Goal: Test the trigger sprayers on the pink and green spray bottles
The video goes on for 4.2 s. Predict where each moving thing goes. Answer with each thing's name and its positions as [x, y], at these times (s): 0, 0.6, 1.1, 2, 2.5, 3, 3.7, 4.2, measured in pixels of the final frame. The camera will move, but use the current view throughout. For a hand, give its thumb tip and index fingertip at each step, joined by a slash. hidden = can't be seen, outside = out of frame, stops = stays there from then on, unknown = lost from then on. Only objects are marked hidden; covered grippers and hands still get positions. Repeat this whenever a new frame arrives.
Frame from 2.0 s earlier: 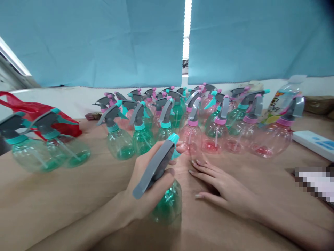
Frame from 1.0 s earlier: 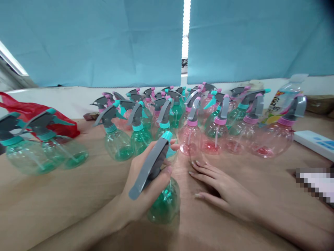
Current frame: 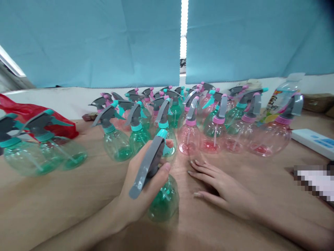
left hand: [169, 165]/[172, 145] [165, 172]/[175, 155] [165, 170]/[172, 157] [169, 166]/[174, 148] [169, 166]/[174, 149] [169, 167]/[175, 149] [162, 172]/[172, 159] [162, 170]/[173, 151]

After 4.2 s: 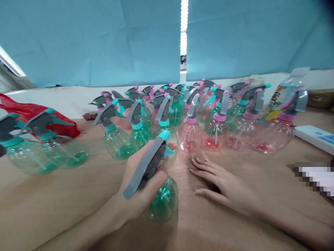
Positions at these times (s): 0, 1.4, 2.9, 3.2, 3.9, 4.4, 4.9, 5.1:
left hand: [163, 168]/[174, 148] [166, 168]/[179, 147] [167, 169]/[172, 153] [168, 165]/[172, 152] [171, 164]/[172, 141] stops

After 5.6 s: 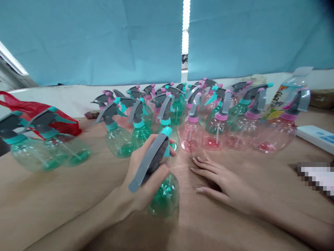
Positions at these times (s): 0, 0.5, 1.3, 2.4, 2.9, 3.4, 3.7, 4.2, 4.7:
left hand: [166, 165]/[173, 154] [171, 158]/[171, 138] [172, 159]/[171, 136] [172, 159]/[171, 137] [173, 160]/[171, 138] [167, 166]/[176, 147] [165, 164]/[171, 154] [172, 159]/[177, 139] [180, 171]/[177, 150]

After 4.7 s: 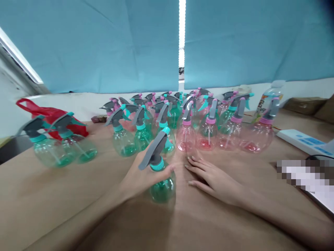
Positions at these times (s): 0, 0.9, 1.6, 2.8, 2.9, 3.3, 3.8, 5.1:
green spray bottle with grey trigger head: [160, 176] [103, 186] [101, 148] [101, 138] stops
green spray bottle with grey trigger head: [122, 137] [122, 137] [122, 137] [122, 137] [122, 137] [122, 143] [115, 184] [201, 234]
left hand: [173, 163]/[171, 147] [102, 177]/[102, 166] [100, 142]/[96, 138] [85, 156]/[83, 147] [84, 162]/[85, 154] [83, 175]/[88, 168] [113, 174]/[105, 148] [215, 210]/[209, 177]
right hand: [190, 184]/[185, 166] [166, 193]/[162, 183] [144, 193]/[138, 191] [112, 146]/[127, 128] [111, 144]/[128, 126] [111, 147]/[128, 132] [108, 190]/[124, 169] outside/[190, 201]

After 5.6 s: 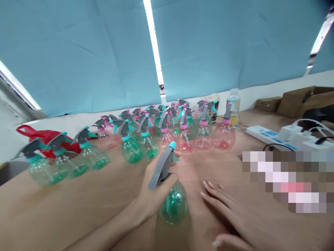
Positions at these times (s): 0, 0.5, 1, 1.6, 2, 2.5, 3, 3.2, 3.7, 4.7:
green spray bottle with grey trigger head: [171, 192] [166, 171] [164, 168] [164, 168] [164, 165] stops
left hand: [175, 174]/[177, 161] [171, 158]/[174, 153] [167, 159]/[169, 155] [171, 158]/[172, 146] [171, 155]/[173, 144] [172, 157]/[173, 144] [170, 158]/[172, 146] [168, 158]/[172, 147] [168, 159]/[172, 148] [168, 159]/[170, 151]
right hand: [220, 244]/[203, 194] [189, 190]/[185, 168] [188, 187]/[185, 168] [190, 186]/[188, 169] [191, 186]/[188, 169] stops

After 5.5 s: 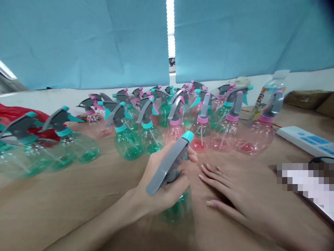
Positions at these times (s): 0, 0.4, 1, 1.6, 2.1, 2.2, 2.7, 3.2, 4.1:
left hand: [185, 175]/[193, 165] [191, 170]/[188, 158] [187, 172]/[188, 145] [183, 174]/[185, 160] [182, 173]/[189, 159] [183, 173]/[188, 162] [187, 174]/[191, 160] [184, 172]/[186, 166] [182, 175]/[186, 165]

